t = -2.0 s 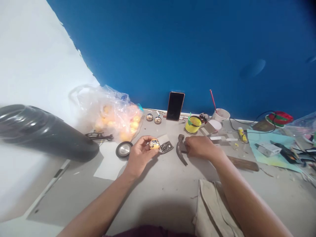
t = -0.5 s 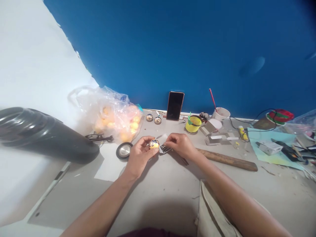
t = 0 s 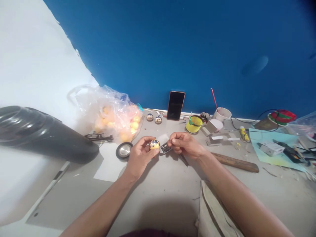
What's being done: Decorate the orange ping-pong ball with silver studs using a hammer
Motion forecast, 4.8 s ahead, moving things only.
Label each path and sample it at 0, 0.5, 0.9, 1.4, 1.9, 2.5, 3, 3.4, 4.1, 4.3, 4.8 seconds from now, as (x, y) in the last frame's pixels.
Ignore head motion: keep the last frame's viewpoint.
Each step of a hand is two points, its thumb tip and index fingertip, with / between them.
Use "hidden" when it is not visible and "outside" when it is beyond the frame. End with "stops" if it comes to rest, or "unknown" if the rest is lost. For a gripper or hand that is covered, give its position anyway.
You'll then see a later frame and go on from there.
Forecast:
orange ping-pong ball with silver studs: (155, 145) (155, 146) (156, 146) (157, 148) (156, 149) (157, 151) (157, 151) (159, 150) (157, 149) (154, 147) (157, 150)
claw hammer with wooden handle: (217, 158) (217, 158) (217, 158) (217, 158) (217, 158) (217, 158) (217, 158) (217, 158) (214, 157) (214, 157) (198, 149)
left hand: (161, 148)/(155, 141) (161, 149)/(155, 141) (160, 151)/(157, 141) (161, 152)/(159, 144) (161, 152)/(159, 145) (160, 153)/(159, 148) (161, 154)/(158, 147) (165, 155)/(159, 146) (159, 151)/(161, 141) (161, 151)/(156, 140) (163, 153)/(162, 144)
right hand: (172, 141)/(172, 143) (172, 143)/(172, 145) (163, 149)/(163, 150) (162, 150)/(163, 150) (162, 150)/(163, 151) (164, 152)/(163, 152) (163, 152)/(164, 153) (161, 152)/(165, 151) (190, 156)/(190, 148) (191, 153)/(191, 149) (175, 149)/(166, 144)

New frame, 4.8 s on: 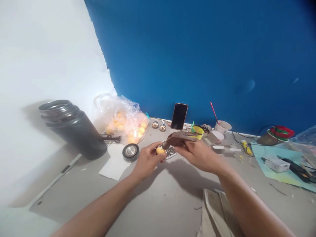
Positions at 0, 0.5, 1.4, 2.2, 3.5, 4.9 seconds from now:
claw hammer with wooden handle: (198, 145) (202, 146) (217, 159) (218, 168) stops
left hand: (166, 153)/(166, 146) (167, 157)/(168, 150) (162, 150)/(161, 143) (163, 150)/(162, 146) (166, 151)/(163, 141) (166, 152)/(163, 146)
right hand: (178, 146)/(170, 143) (178, 147)/(171, 144) (195, 154)/(194, 153) (173, 151)/(175, 152) (172, 143)/(172, 145) (166, 149)/(167, 151)

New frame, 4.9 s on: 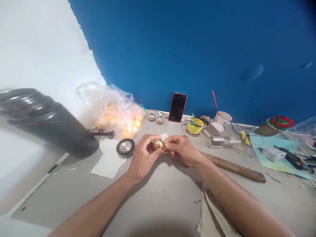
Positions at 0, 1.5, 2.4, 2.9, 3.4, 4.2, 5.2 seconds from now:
right hand: (164, 145)/(165, 147) (165, 146)/(165, 148) (161, 148)/(163, 148) (160, 147)/(162, 147) (164, 147)/(166, 146) (195, 160)/(195, 150) unknown

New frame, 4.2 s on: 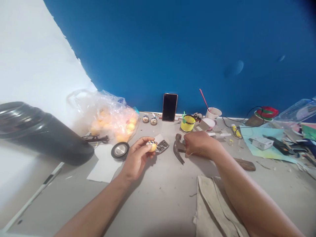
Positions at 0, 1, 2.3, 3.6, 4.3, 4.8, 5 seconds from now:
left hand: (153, 145)/(153, 141) (158, 151)/(155, 142) (155, 143)/(152, 142) (155, 142)/(153, 143) (159, 151)/(158, 149) (157, 148)/(156, 148) (155, 146)/(154, 145)

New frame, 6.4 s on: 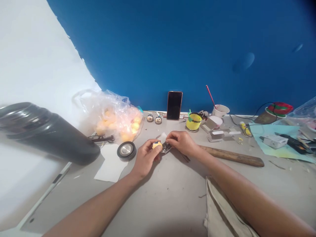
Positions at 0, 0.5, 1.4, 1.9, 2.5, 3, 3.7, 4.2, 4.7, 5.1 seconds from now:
orange ping-pong ball with silver studs: (157, 146) (157, 146) (157, 147) (151, 151) (151, 150) (152, 144) (158, 144) stops
left hand: (161, 145)/(160, 145) (162, 145)/(161, 145) (163, 149)/(159, 145) (161, 149)/(160, 150) (158, 147)/(161, 150) (155, 144)/(158, 138) (162, 148)/(160, 139) (164, 148)/(161, 140) stops
right hand: (167, 140)/(167, 143) (166, 139)/(167, 142) (166, 134)/(168, 140) (157, 146)/(162, 147) (161, 148)/(161, 147) (162, 144)/(164, 142) (162, 145)/(163, 144) (162, 145)/(164, 145) stops

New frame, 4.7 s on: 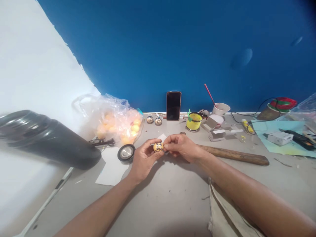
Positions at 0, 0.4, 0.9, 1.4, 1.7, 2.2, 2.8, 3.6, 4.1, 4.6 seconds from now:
claw hammer with wooden handle: (218, 153) (218, 153) (218, 153) (218, 153) (218, 153) (214, 150) (201, 125) (213, 132) (235, 139) (221, 159)
left hand: (165, 151)/(161, 142) (165, 152)/(162, 142) (164, 153)/(162, 144) (163, 152)/(161, 143) (166, 153)/(165, 143) (158, 149)/(161, 145) (164, 152)/(160, 142) (165, 152)/(160, 145) (164, 150)/(158, 142) (165, 154)/(162, 147)
right hand: (162, 148)/(165, 147) (164, 148)/(165, 148) (163, 150)/(165, 149) (161, 149)/(164, 149) (167, 144)/(170, 145) (195, 157)/(195, 146) (184, 131)/(188, 137) (186, 136)/(190, 135) (196, 148)/(196, 143) (187, 146)/(188, 143)

